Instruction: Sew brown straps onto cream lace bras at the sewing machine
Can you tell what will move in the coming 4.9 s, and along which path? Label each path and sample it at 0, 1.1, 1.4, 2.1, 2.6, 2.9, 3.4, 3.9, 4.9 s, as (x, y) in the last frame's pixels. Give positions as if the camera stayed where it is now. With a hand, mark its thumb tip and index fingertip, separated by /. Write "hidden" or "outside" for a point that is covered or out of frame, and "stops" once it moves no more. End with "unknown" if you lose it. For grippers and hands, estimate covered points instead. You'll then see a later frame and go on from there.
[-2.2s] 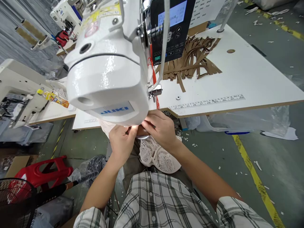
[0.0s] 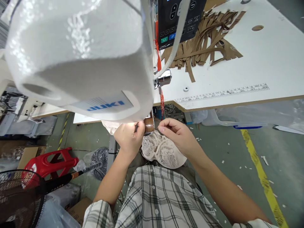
cream lace bra: (162, 151) (162, 151) (162, 151) (165, 149) (156, 168) (129, 156) (125, 176) (146, 157) (155, 163)
left hand: (138, 120)/(137, 132) (141, 121)/(134, 134) (141, 128)/(139, 124) (151, 148)/(153, 143) (153, 164)/(150, 173) (114, 152)/(120, 146) (99, 159)/(109, 160) (120, 136)/(121, 141) (150, 150)/(145, 158)
right hand: (159, 127)/(160, 131) (146, 117)/(144, 118) (148, 114)/(148, 119) (172, 139)/(173, 136) (163, 176)/(157, 157) (162, 184)/(151, 166) (139, 186)/(143, 182) (185, 149)/(187, 154) (210, 50)/(209, 47)

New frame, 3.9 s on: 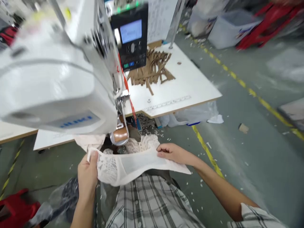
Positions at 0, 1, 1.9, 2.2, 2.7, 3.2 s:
cream lace bra: (126, 167) (135, 170) (140, 182) (134, 194) (139, 189) (138, 182)
brown strap: hidden (157, 76) (157, 160) (147, 151) (140, 158) (138, 148)
left hand: (98, 152)/(100, 158) (129, 159)/(126, 169) (140, 165)/(138, 166) (137, 174)/(132, 183) (141, 167)/(134, 178) (139, 161)/(130, 173)
right hand: (156, 151)/(159, 154) (159, 77)/(158, 75) (147, 155)/(139, 149) (156, 132)/(157, 132) (139, 161)/(136, 165) (133, 161)/(131, 165)

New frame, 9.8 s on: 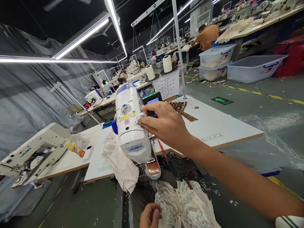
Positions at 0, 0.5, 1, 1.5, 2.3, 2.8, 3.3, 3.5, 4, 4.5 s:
thread snips on a red cord: hidden hidden hidden hidden hidden hidden hidden hidden (171, 162) (227, 178)
left hand: (156, 204)/(161, 210) (120, 173)/(127, 168) (149, 139)/(155, 133) (146, 121)/(142, 125) (142, 156)/(148, 170) (155, 187)/(159, 206) outside/(199, 212) (185, 196)/(192, 181) (155, 179)/(158, 176) (150, 174)/(152, 172)
right hand: (143, 122)/(140, 121) (169, 134)/(165, 142) (183, 144)/(180, 152) (186, 121)/(181, 126) (154, 160)/(172, 162) (188, 142)/(168, 130) (153, 149)/(154, 158) (155, 147)/(157, 155) (172, 158)/(171, 161) (223, 163)/(218, 167)

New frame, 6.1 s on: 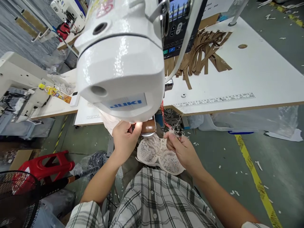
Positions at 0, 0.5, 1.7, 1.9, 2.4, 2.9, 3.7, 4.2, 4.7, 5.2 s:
thread snips on a red cord: (173, 132) (170, 124) (156, 120) (157, 121) (156, 120) (156, 121) (187, 134) (155, 140) (193, 130) hidden
left hand: (138, 122)/(136, 132) (137, 122)/(130, 135) (138, 122)/(135, 131) (137, 122)/(135, 131) (137, 122)/(134, 131) (140, 121)/(138, 129) (148, 131)/(148, 131) (149, 136)/(151, 138) (142, 123)/(142, 127) (141, 122)/(141, 127)
right hand: (170, 133)/(165, 139) (157, 126)/(155, 125) (148, 119)/(146, 119) (148, 120)/(147, 119) (149, 119)/(146, 120) (148, 119)/(146, 119) (193, 125)/(185, 136) (158, 134)/(155, 147) (188, 135)/(192, 129) (183, 140)/(185, 134)

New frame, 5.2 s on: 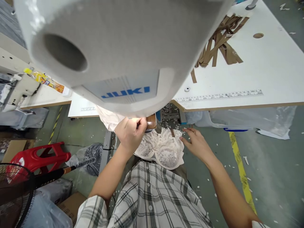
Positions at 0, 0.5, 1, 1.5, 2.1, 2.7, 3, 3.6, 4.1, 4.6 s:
cream lace bra: (160, 149) (160, 149) (160, 149) (160, 149) (160, 149) (160, 149) (159, 149) (156, 154) (146, 154) (148, 145)
brown strap: (173, 133) (173, 133) (173, 133) (173, 133) (173, 133) (173, 133) (173, 133) (165, 134) (144, 133) (148, 127)
left hand: (140, 117)/(140, 123) (140, 117)/(141, 121) (140, 116)/(139, 123) (141, 116)/(140, 120) (143, 117)/(138, 126) (143, 149)/(147, 147) (156, 158)/(158, 156) (160, 146)/(160, 139) (145, 139)/(143, 141) (142, 132)/(149, 129)
right hand: (181, 136)/(183, 130) (174, 135)/(174, 129) (174, 136)/(173, 132) (169, 131)/(166, 125) (149, 113)/(147, 116) (180, 119)/(176, 117) (170, 137)/(176, 141) (164, 138)/(166, 141) (150, 120)/(152, 121) unknown

